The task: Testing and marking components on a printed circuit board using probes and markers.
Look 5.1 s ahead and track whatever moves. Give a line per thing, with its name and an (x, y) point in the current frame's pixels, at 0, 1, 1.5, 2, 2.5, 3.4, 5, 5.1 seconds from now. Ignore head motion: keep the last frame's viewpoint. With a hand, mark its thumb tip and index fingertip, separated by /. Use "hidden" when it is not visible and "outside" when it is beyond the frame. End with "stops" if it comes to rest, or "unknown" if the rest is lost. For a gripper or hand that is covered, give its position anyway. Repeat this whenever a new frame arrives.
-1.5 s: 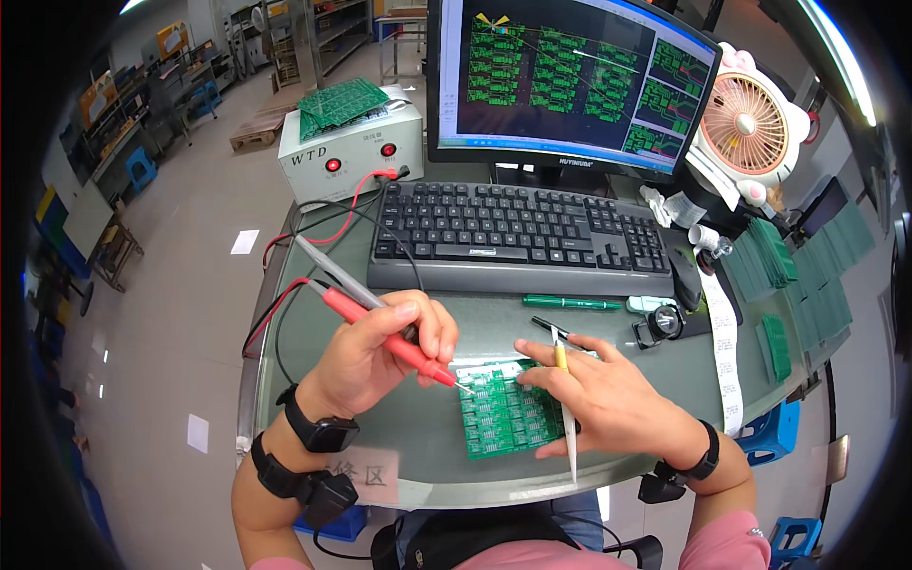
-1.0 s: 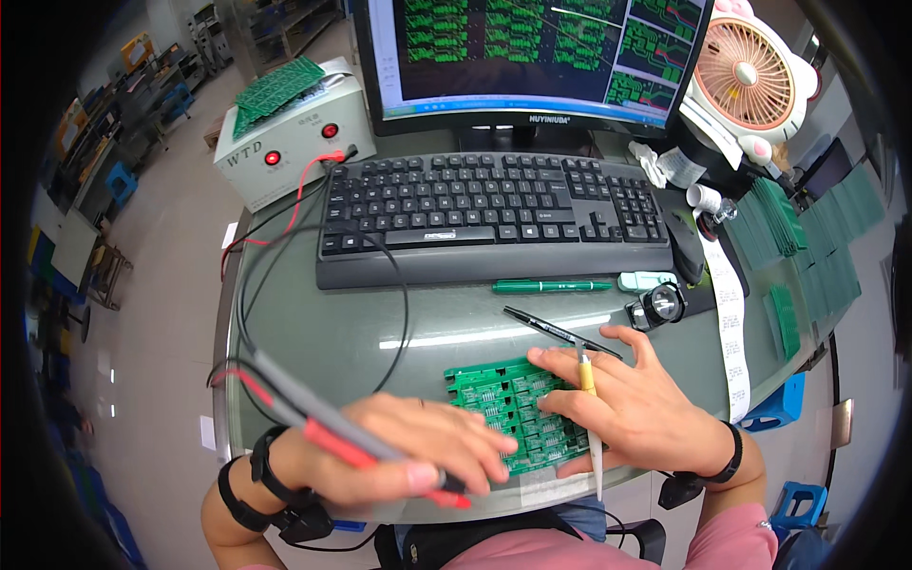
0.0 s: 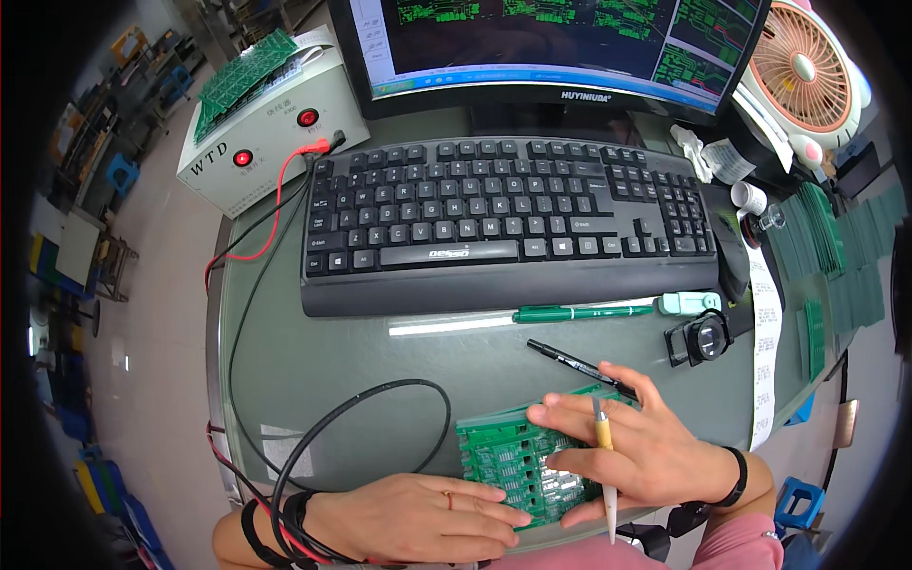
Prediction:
gray test probe: (399, 567) (400, 565) (386, 541) hidden hidden hidden (403, 561) (403, 563)
craft knife with white and yellow handle: (607, 463) (603, 461) (782, 423) (802, 154) (800, 149) (823, 175) (672, 408) (657, 415)
black folding magnifier: (700, 338) (700, 338) (700, 338) (700, 338) (700, 338) (700, 338) (585, 407) (570, 417)
green circuit board panels: (536, 460) (533, 464) (557, 463) stops
right hand: (568, 515)/(563, 467) (568, 515)/(560, 463) (764, 387)/(757, 344) (791, 138)/(811, 142) (775, 135)/(800, 140) (821, 150)/(822, 157) (626, 406)/(643, 386) (608, 417)/(624, 395)

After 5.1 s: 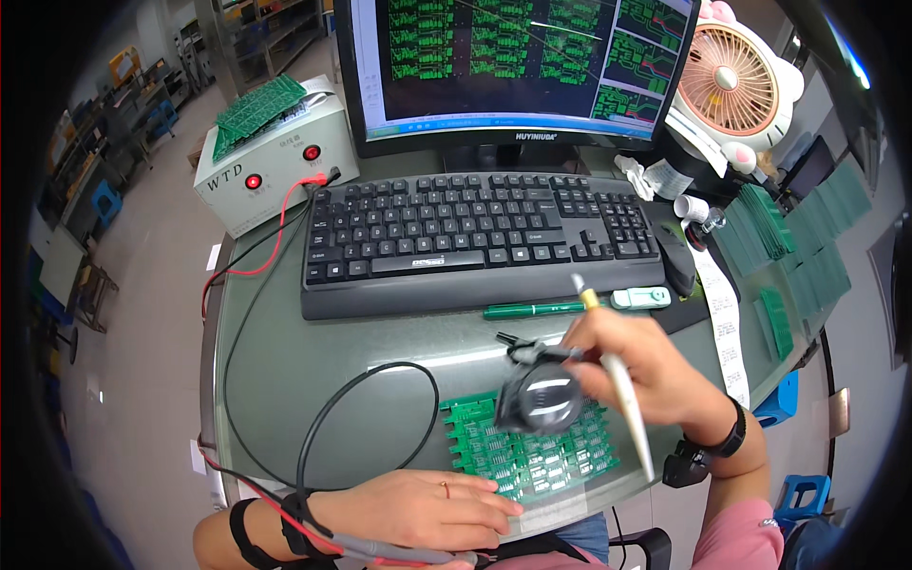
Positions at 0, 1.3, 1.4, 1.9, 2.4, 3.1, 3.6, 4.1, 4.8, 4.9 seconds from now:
craft knife with white and yellow handle: (617, 373) (543, 402) (542, 406) (541, 403) (534, 406) (526, 419) (529, 420) (531, 419) (518, 426) (524, 412)
black folding magnifier: (542, 396) (479, 424) (477, 426) (479, 425) (474, 426) (464, 434) (463, 434) (465, 429) (453, 439) (460, 443)
left hand: (476, 556)/(497, 540) outside/(453, 569) outside/(454, 568) outside outside outside/(463, 559) outside/(460, 556) outside/(461, 554) (457, 569)/(466, 554) (458, 560)/(462, 546)
right hand: (574, 382)/(584, 360) (525, 410)/(539, 396) (528, 414)/(539, 401) (522, 414)/(540, 407) (518, 412)/(540, 406) (524, 423)/(535, 418) (514, 422)/(531, 416) (511, 412)/(529, 405) (512, 418)/(527, 415) (521, 419)/(533, 417)

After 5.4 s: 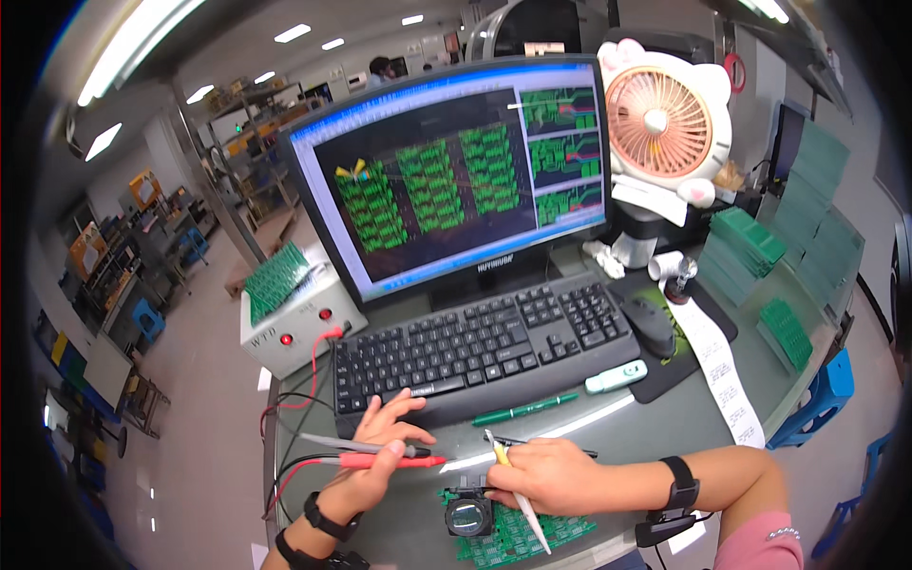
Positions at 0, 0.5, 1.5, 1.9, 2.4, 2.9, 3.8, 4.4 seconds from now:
red test probe: (388, 460) (398, 453) (370, 473) (366, 502) (403, 496) (397, 501) (411, 513) (413, 514)
gray test probe: (373, 447) (380, 437) (356, 440) (354, 458) (490, 440) (553, 467) (552, 489) (535, 478)
craft knife with white and yellow handle: (517, 492) (521, 493) (660, 401) (675, 390) (547, 452) (566, 477) (557, 494) (543, 486)
black folding magnifier: (469, 512) (467, 505) (620, 406) (624, 412) stops
left hand: (400, 446)/(430, 447) (410, 439)/(432, 438) (367, 441)/(388, 472) (382, 475)/(393, 504) (439, 496)/(441, 503) (435, 509)/(416, 483) (449, 517)/(424, 491) (452, 518)/(436, 483)
right hand: (495, 497)/(505, 482) (492, 495)/(499, 475) (638, 395)/(644, 390) (646, 392)/(644, 373) (470, 451)/(484, 453) (515, 490)/(530, 480) (507, 515)/(524, 495) (491, 504)/(511, 489)

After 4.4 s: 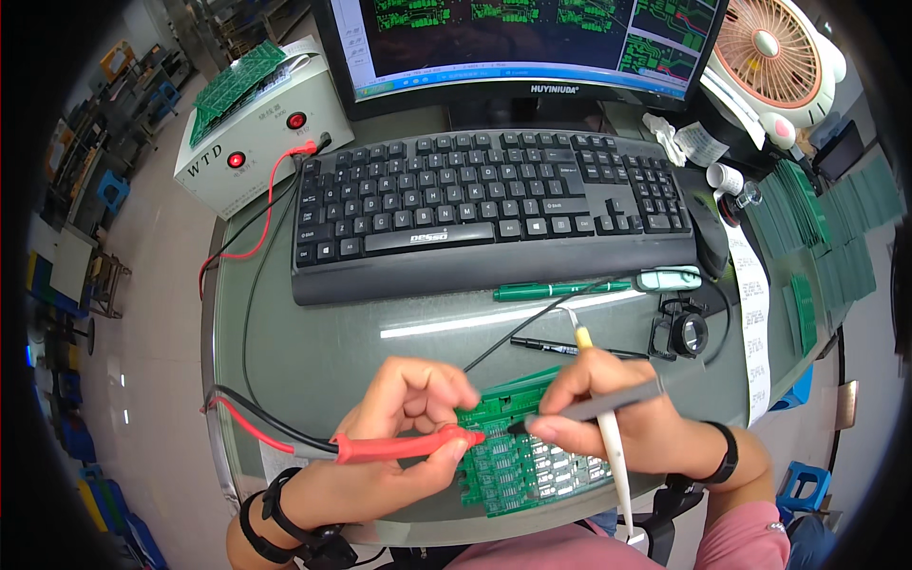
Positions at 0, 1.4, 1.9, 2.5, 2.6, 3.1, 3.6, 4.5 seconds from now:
red test probe: (409, 447) hidden (412, 535) (416, 536) (415, 536) (409, 533) (405, 535) (413, 536)
gray test probe: (596, 406) hidden (389, 527) stops
craft knife with white and yellow handle: (606, 420) (585, 497) (582, 498) (581, 508) (578, 512) (581, 508) (585, 494) (598, 447)
right hand: (529, 438)/(555, 416) (523, 471)/(545, 464) (523, 471)/(538, 461) (526, 473)/(533, 462) (529, 474)/(529, 463) (526, 474)/(533, 466) (522, 472)/(532, 456) (532, 456)/(543, 438)

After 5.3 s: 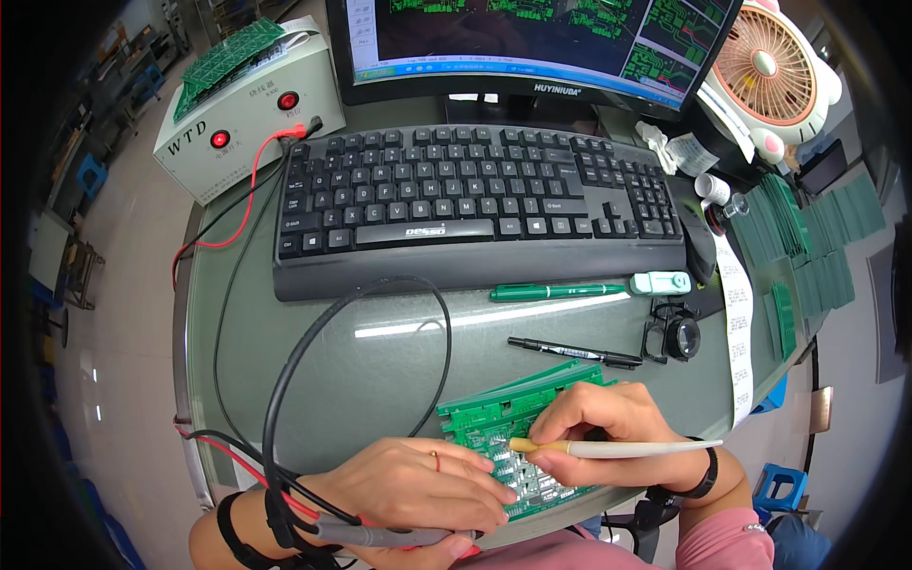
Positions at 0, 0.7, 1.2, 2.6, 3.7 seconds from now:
craft knife with white and yellow handle: (598, 449) (604, 446) (604, 446) (596, 484) (587, 498)
right hand: (532, 459)/(548, 444) (537, 453)/(555, 440) (536, 456)/(556, 441) (524, 459)/(558, 454) (525, 473)/(551, 467)

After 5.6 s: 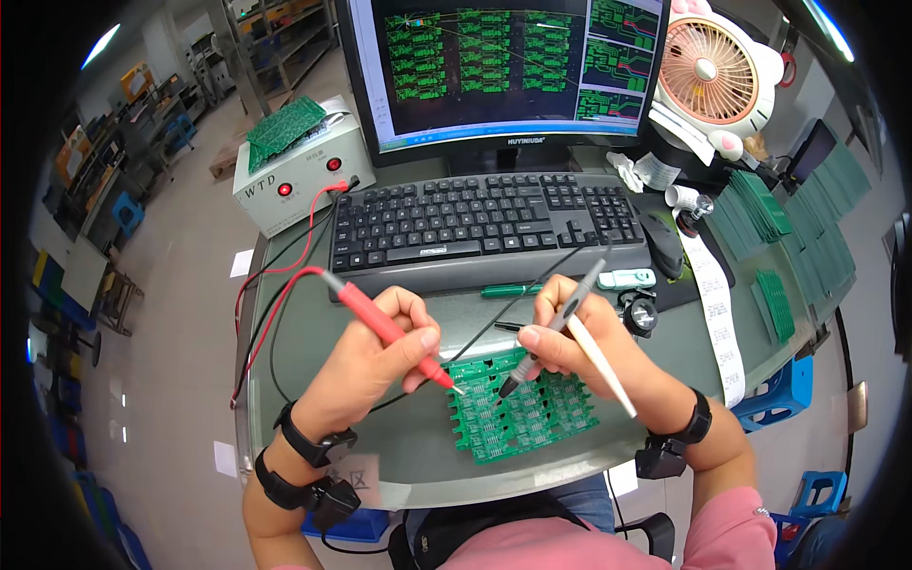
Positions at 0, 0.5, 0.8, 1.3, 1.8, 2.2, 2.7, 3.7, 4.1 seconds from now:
red test probe: (396, 336) (414, 359) (415, 360) (422, 367) (421, 371) (420, 372) (379, 387) (376, 481) (376, 477)
gray test probe: (553, 329) (550, 341) (551, 343) (554, 345) (554, 348) (555, 348) (364, 355) (380, 474) (378, 470)
craft knife with white and yellow handle: (594, 355) (577, 370) (576, 372) (574, 377) (574, 380) (575, 378) (575, 358) (582, 365) (560, 387)
left hand: (443, 332)/(430, 331) (455, 370)/(437, 349) (455, 371)/(436, 349) (461, 379)/(442, 356) (462, 382)/(437, 360) (463, 381)/(444, 351) (415, 375)/(441, 415) (445, 469)/(470, 465) (446, 471)/(471, 463)
right hand: (520, 327)/(539, 324) (518, 349)/(538, 339) (517, 351)/(537, 342) (512, 360)/(540, 347) (513, 358)/(539, 348) (513, 359)/(540, 349) (519, 366)/(495, 343) (518, 389)/(537, 370) (496, 401)/(520, 387)

